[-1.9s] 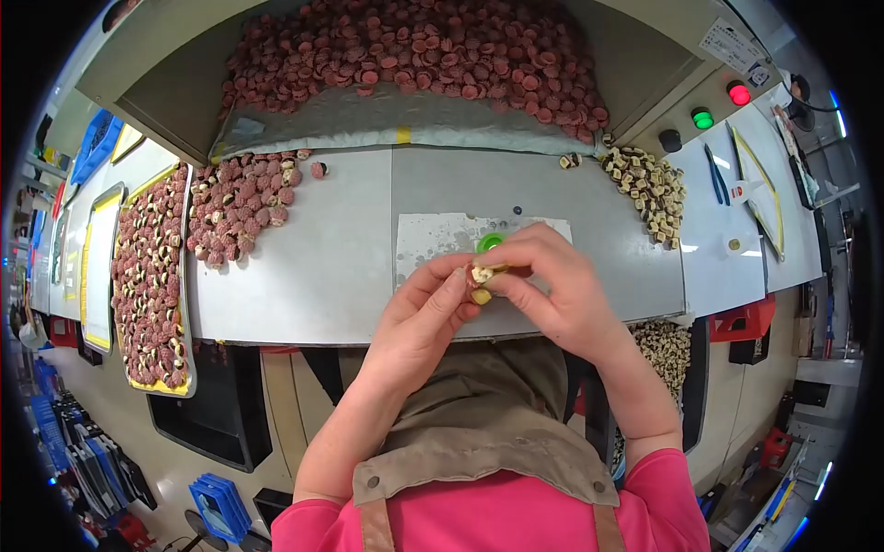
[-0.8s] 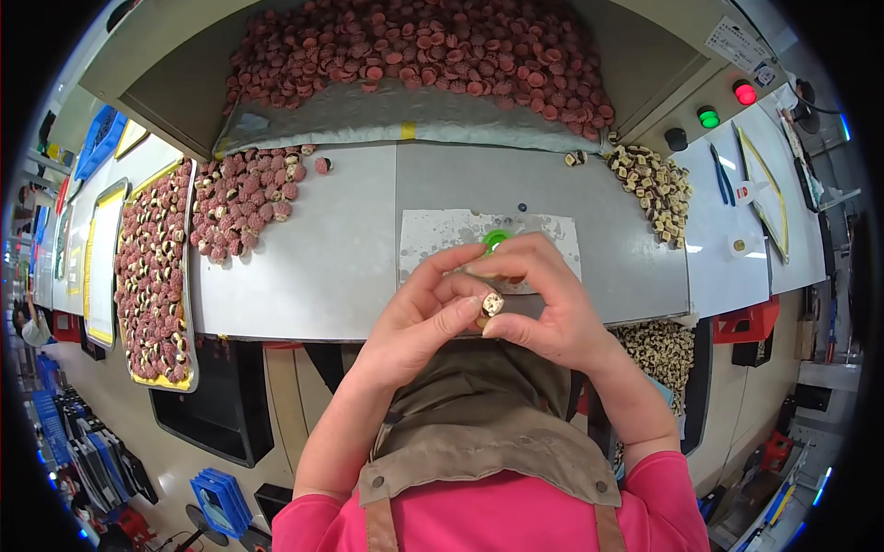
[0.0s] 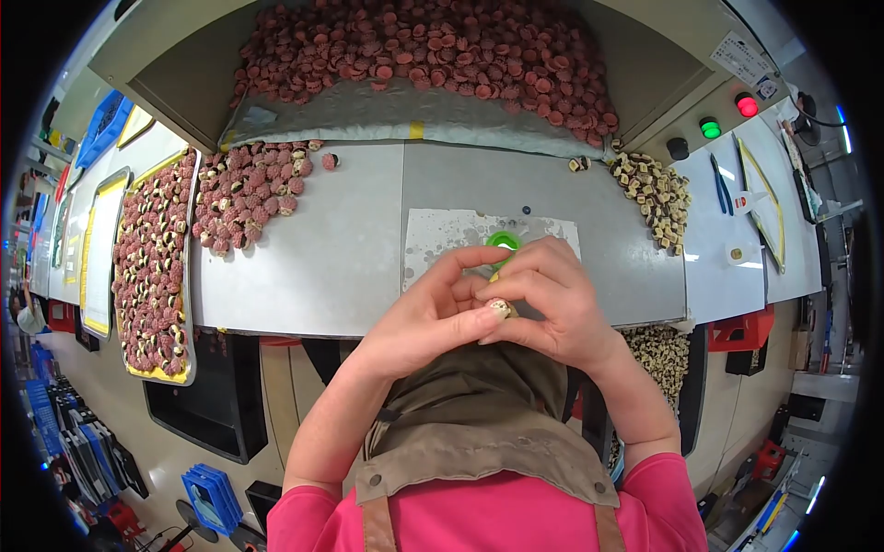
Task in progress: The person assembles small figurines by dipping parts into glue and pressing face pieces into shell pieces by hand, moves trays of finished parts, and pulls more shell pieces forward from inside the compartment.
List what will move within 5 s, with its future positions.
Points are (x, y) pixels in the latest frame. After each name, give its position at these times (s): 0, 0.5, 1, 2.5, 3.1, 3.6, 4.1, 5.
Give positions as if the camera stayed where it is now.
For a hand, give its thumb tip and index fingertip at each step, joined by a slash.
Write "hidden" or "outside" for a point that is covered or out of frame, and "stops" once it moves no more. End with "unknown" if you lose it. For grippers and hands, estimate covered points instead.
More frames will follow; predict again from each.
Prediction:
small figurine with cream face and pink shell: (499, 309) (490, 294) (494, 297) (225, 328) hidden hidden hidden hidden
bunch of assembled pink figurines: (249, 193) (249, 193) (249, 193) (249, 193) (243, 196) (232, 188) (231, 189) (165, 246)
left hand: (490, 294)/(497, 252) (474, 281)/(489, 252) (484, 284)/(495, 256) (228, 342)/(228, 314) (161, 353)/(147, 344) (225, 251)/(187, 229) (228, 236)/(200, 222) (137, 291)/(122, 289)
right hand: (485, 330)/(489, 291) (504, 305)/(488, 280) (509, 303)/(494, 286) (236, 325)/(218, 319) (263, 239)/(225, 186) (248, 237)/(213, 221) (240, 215)/(217, 205) (127, 250)/(121, 239)

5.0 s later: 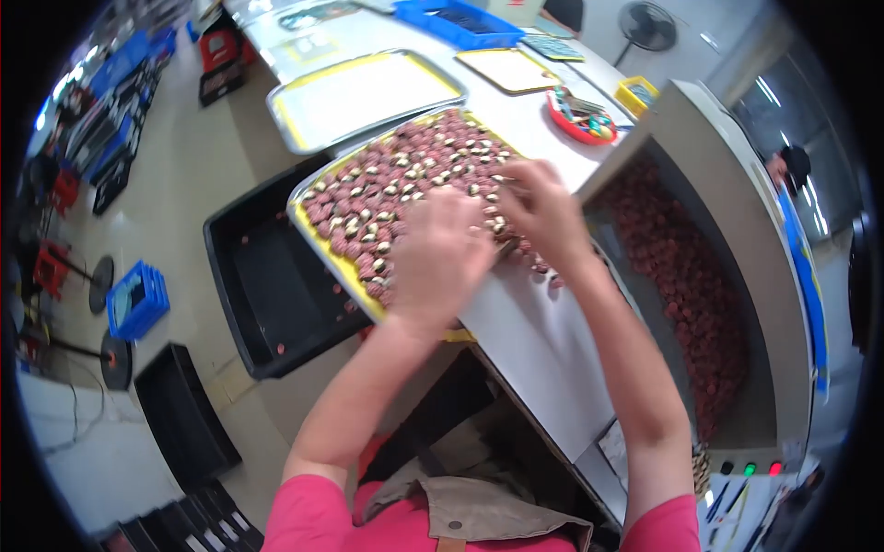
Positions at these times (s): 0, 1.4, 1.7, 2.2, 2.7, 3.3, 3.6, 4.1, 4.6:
bunch of assembled pink figurines: (495, 221) (596, 286) (595, 299) (578, 295) (572, 300) (564, 294) (571, 301) (590, 272) (567, 236)
left hand: (481, 233)/(475, 210) (597, 278)/(586, 246) (584, 302)/(583, 257) (575, 332)/(563, 265) (566, 336)/(571, 275) (558, 321)/(558, 257) (559, 319)/(568, 266) (572, 297)/(571, 262) (567, 242)/(563, 222)
right hand: (502, 191)/(503, 174) (601, 313)/(626, 296) (613, 319)/(633, 308) (575, 290)/(594, 269) (575, 297)/(589, 273) (561, 297)/(571, 262) (574, 302)/(582, 279) (586, 269)/(590, 256) (573, 205)/(563, 203)

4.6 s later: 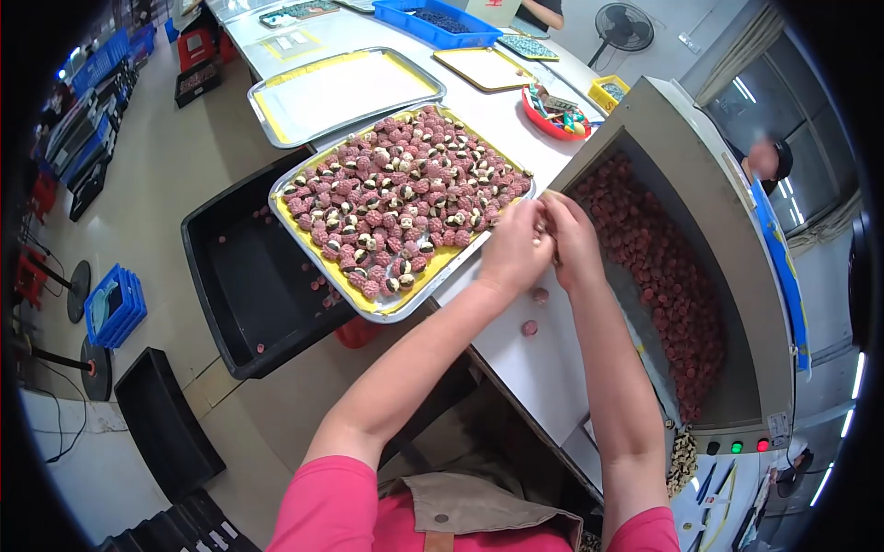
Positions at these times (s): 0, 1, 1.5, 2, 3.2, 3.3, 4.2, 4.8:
bunch of assembled pink figurines: (543, 225) (553, 242) (558, 250) (550, 289) (513, 286) (472, 254) hidden hidden
metal tray full of figurines: (401, 203) (401, 203) (401, 203) (401, 203) (401, 203) (401, 203) (403, 197) (378, 87)
empty metal tray with yellow-taped liner: (345, 94) (345, 94) (345, 94) (345, 94) (345, 94) (345, 94) (318, 83) (253, 169)
left hand: (543, 231)/(539, 212) (555, 234)/(544, 212) (556, 253)/(554, 233) (535, 316)/(539, 301) (353, 323)/(340, 297) (315, 290)/(295, 263) (248, 127)/(259, 126) (185, 315)/(192, 304)
right hand: (548, 195)/(538, 194) (591, 309)/(609, 295) (564, 252)/(570, 236) (539, 262)/(536, 254) (494, 283)/(499, 276) (449, 252)/(456, 244) (452, 265)/(455, 255) (401, 135)/(392, 126)

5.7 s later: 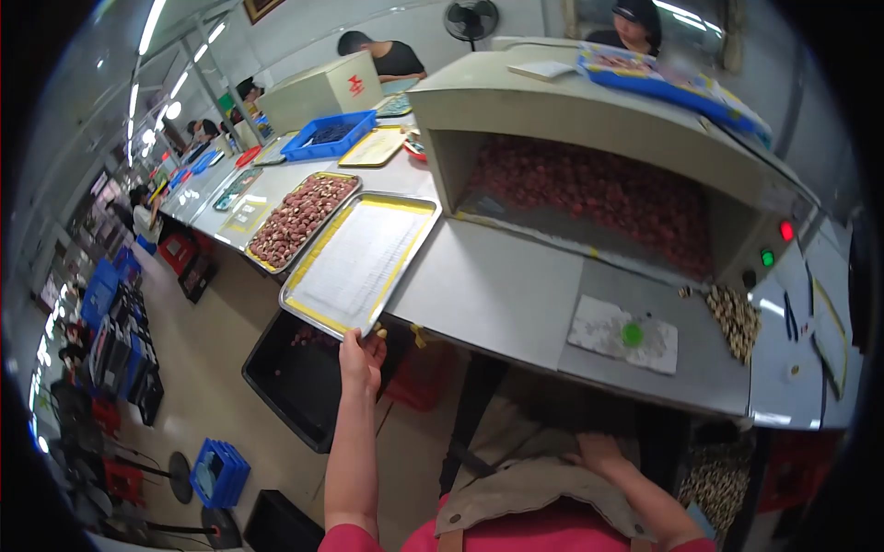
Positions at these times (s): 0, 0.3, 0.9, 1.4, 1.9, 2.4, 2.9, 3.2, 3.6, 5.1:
heap of dark pink shell pieces: (601, 193) (601, 193) (601, 193) (583, 208) (553, 192) (612, 197) (603, 198) (617, 194) (595, 209) (598, 215)
left hand: (355, 329)/(364, 324) (385, 336)/(402, 337) (537, 238)/(530, 218) (567, 181)/(542, 159) (580, 194)/(565, 173) (528, 161)/(508, 157) (540, 174)/(530, 167) (530, 167)/(514, 161) (531, 174)/(509, 163) (525, 174)/(509, 167)
right hand: (567, 453)/(579, 440) (603, 465)/(604, 466) (659, 464)/(657, 444) (569, 162)/(571, 146) (488, 174)/(491, 173) (537, 140)/(534, 126) (524, 152)/(522, 142) (549, 137)/(553, 130) (496, 143)/(494, 134) (486, 152)/(491, 143)

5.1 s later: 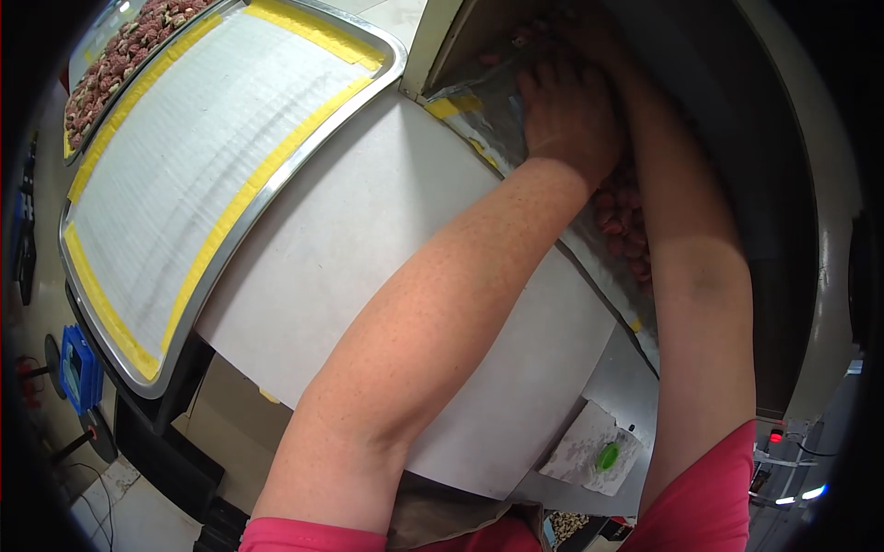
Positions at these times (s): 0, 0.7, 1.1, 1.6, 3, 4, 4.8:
heap of dark pink shell pieces: (622, 200) (621, 210) (628, 197) (654, 230) (629, 238) stops
left hand: (609, 104)/(581, 68) (599, 106)/(572, 58) (623, 103)/(580, 45) (663, 180)/(654, 108) (658, 148)/(644, 117) (647, 142)/(637, 137) (643, 131)/(634, 127)
right hand: (543, 15)/(554, 9) (549, 13)/(558, 17) (567, 26)/(586, 21) (629, 81)/(631, 80) (541, 29)/(537, 5) (539, 32)/(536, 34) (538, 34)/(547, 28)

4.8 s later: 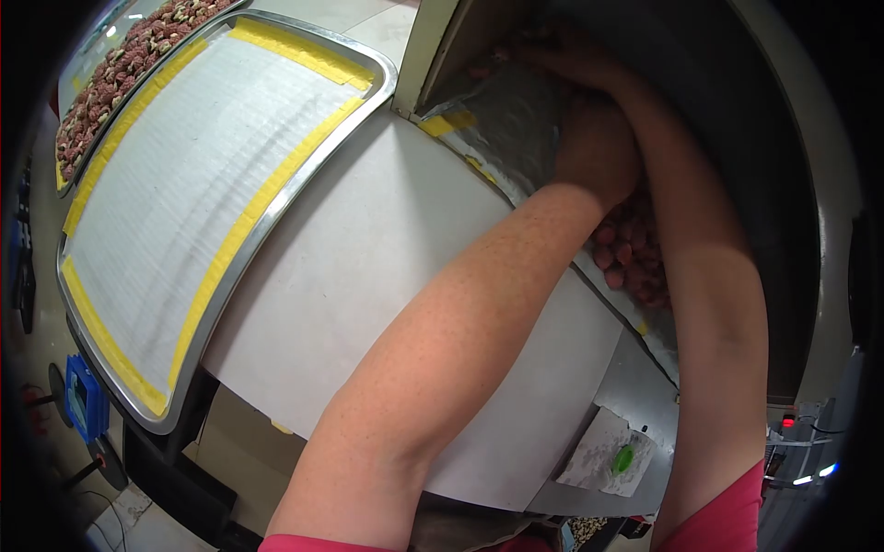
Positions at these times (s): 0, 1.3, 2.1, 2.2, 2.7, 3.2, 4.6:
heap of dark pink shell pieces: (630, 241) (628, 239) (663, 240) (667, 239) (682, 229) (651, 236) (683, 250)
left hand: (636, 133)/(627, 129) (618, 129)/(603, 110) (702, 173)/(681, 142) (692, 175)/(674, 139) (681, 188)/(671, 143) (613, 96)/(580, 80) (689, 243)/(675, 184)
right hand: (525, 42)/(533, 35) (560, 10)/(555, 5) (679, 102)/(681, 98) (678, 92)/(679, 87) (482, 71)/(500, 56) (644, 138)/(649, 124) (734, 139)/(745, 134)

